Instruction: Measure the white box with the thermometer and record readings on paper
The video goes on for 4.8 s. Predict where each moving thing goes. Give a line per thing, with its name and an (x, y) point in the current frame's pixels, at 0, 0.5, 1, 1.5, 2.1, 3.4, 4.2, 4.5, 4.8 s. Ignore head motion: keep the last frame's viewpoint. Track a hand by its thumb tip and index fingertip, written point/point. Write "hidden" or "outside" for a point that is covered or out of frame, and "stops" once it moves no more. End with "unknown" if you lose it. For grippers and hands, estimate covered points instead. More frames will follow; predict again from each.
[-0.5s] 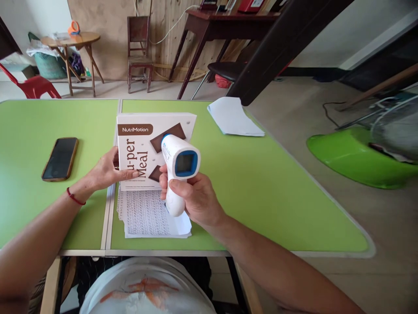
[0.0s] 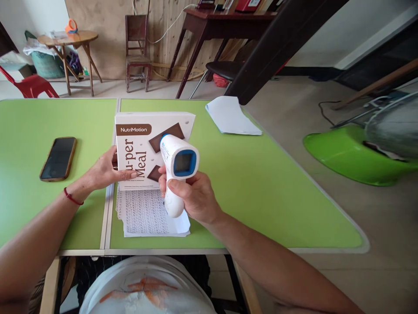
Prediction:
white NutriMotion box: (150, 149) (150, 149) (131, 123) (133, 125) stops
white and blue infrared thermometer: (178, 169) (179, 169) (202, 142) (178, 156) (181, 160) stops
black pen: (182, 191) (182, 191) (182, 191) (182, 191) (181, 194) (206, 198) stops
left hand: (139, 176)/(133, 159) (139, 176)/(134, 157) (127, 156)/(117, 137) (126, 154)/(116, 136) (142, 170)/(135, 161) (161, 233)/(162, 211) stops
right hand: (164, 182)/(163, 181) (163, 181)/(162, 177) (188, 164)/(187, 152) (179, 165)/(176, 153) (197, 185)/(191, 187) (176, 191)/(181, 196) stops

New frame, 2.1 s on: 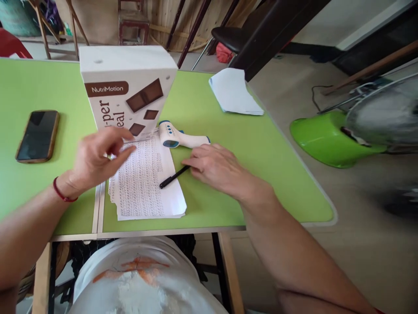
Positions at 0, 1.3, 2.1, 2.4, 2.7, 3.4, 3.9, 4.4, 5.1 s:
black pen: (175, 176) (205, 179) (204, 179) (205, 179) (206, 179) (210, 177) (208, 177) (209, 177) (171, 166)
left hand: (135, 150)/(128, 139) (154, 214)/(155, 193) (153, 214)/(154, 193) (152, 214)/(155, 193) (152, 213)/(155, 192) (152, 213)/(156, 191) (151, 213)/(156, 191) (151, 212)/(156, 191) (126, 135)/(105, 132)
right hand: (193, 167)/(185, 169) (172, 173)/(176, 178) (173, 172)/(178, 178) (173, 173)/(177, 178) (174, 172)/(178, 178) (175, 171)/(180, 177) (175, 171)/(180, 177) (176, 171)/(181, 177) (184, 160)/(177, 159)

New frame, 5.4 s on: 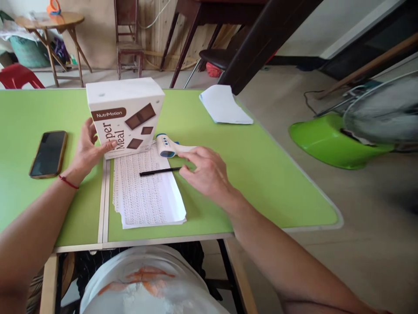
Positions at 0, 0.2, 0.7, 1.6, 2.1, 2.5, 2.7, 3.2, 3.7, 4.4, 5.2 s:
white NutriMotion box: (126, 118) (124, 117) (140, 131) (145, 133) (147, 133) (142, 132) (142, 130) (116, 109) stops
white and blue infrared thermometer: (172, 148) (170, 146) (188, 126) (162, 110) (165, 125) (170, 110) (171, 123) (182, 136) (173, 147) (183, 148) (183, 148)
black pen: (161, 171) (161, 171) (161, 171) (161, 171) (161, 171) (161, 171) (161, 171) (161, 171) (161, 171) (172, 157) (191, 163)
stack of handwritten paper sheets: (148, 188) (148, 188) (148, 188) (148, 188) (148, 188) (148, 188) (148, 188) (148, 188) (148, 188) (148, 181) (149, 174)
left hand: (118, 142)/(105, 124) (120, 147)/(108, 128) (129, 151)/(119, 139) (129, 157)/(124, 141) (130, 158)/(125, 152) (128, 159)/(123, 149) (130, 158)/(125, 143) (114, 144)/(103, 127) (109, 140)/(86, 116) (159, 232)/(155, 170) (160, 215)/(165, 192)
right hand: (183, 165)/(175, 156) (182, 157)/(175, 141) (178, 153)/(176, 147) (159, 166)/(157, 166) (166, 182)/(157, 167) (166, 170)/(162, 162) (162, 169)/(160, 162) (180, 154)/(178, 136) (175, 158)/(173, 143) (191, 163)/(189, 164) (170, 169)/(170, 167)

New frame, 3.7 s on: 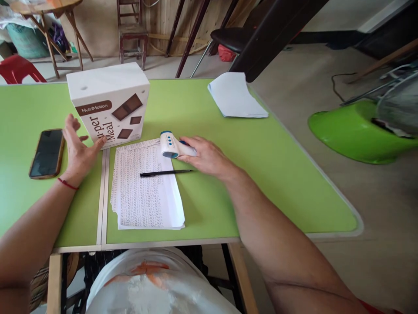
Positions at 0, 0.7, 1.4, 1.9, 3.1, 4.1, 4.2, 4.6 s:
white and blue infrared thermometer: (174, 147) (186, 147) stops
black pen: (166, 173) (172, 161) (202, 168) (196, 175) (204, 161) (204, 176) stops
stack of handwritten paper sheets: (146, 187) (148, 181) (150, 174) (145, 176) stops
left hand: (107, 141)/(82, 115) (158, 234)/(155, 171) (160, 216)/(166, 193) unknown
right hand: (177, 156)/(175, 141) (194, 162)/(192, 164) (171, 170)/(171, 168) (167, 174)/(163, 173) (173, 163)/(165, 164) (169, 174)/(172, 178) stops

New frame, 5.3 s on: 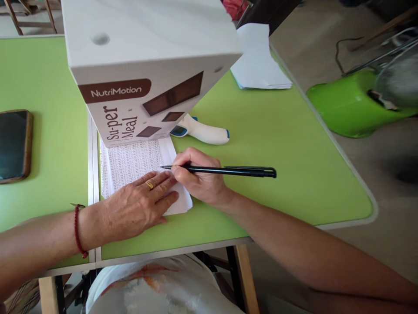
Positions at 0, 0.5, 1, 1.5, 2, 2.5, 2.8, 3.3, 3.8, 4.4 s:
white NutriMotion box: (146, 72) (146, 72) (146, 72) (146, 72) (146, 72) (146, 72) (146, 72) (136, 82) (143, 107) (143, 104)
white and blue infrared thermometer: (198, 131) (198, 131) (198, 131) (198, 131) (198, 131) (198, 131) (198, 131) (196, 110) (205, 187) (184, 185)
black pen: (220, 170) (223, 170) (226, 170) (225, 170) (225, 171) (190, 174) (167, 173) (145, 187) stops
left hand: (169, 217)/(174, 195) (167, 219)/(176, 195) (166, 219)/(175, 196) (164, 219)/(176, 195) (165, 219)/(176, 195) (168, 228)/(158, 216) (100, 160)/(58, 119) (124, 129)/(100, 98) (124, 135)/(121, 119) (130, 134)/(115, 119)
right hand: (174, 167)/(179, 174) (175, 166)/(180, 174) (177, 166)/(181, 173) (177, 165)/(183, 173) (177, 166)/(183, 173) (192, 152)/(183, 154) (186, 158)/(176, 162) (191, 129)/(198, 109) (176, 196)/(170, 191) (160, 191)/(156, 196)

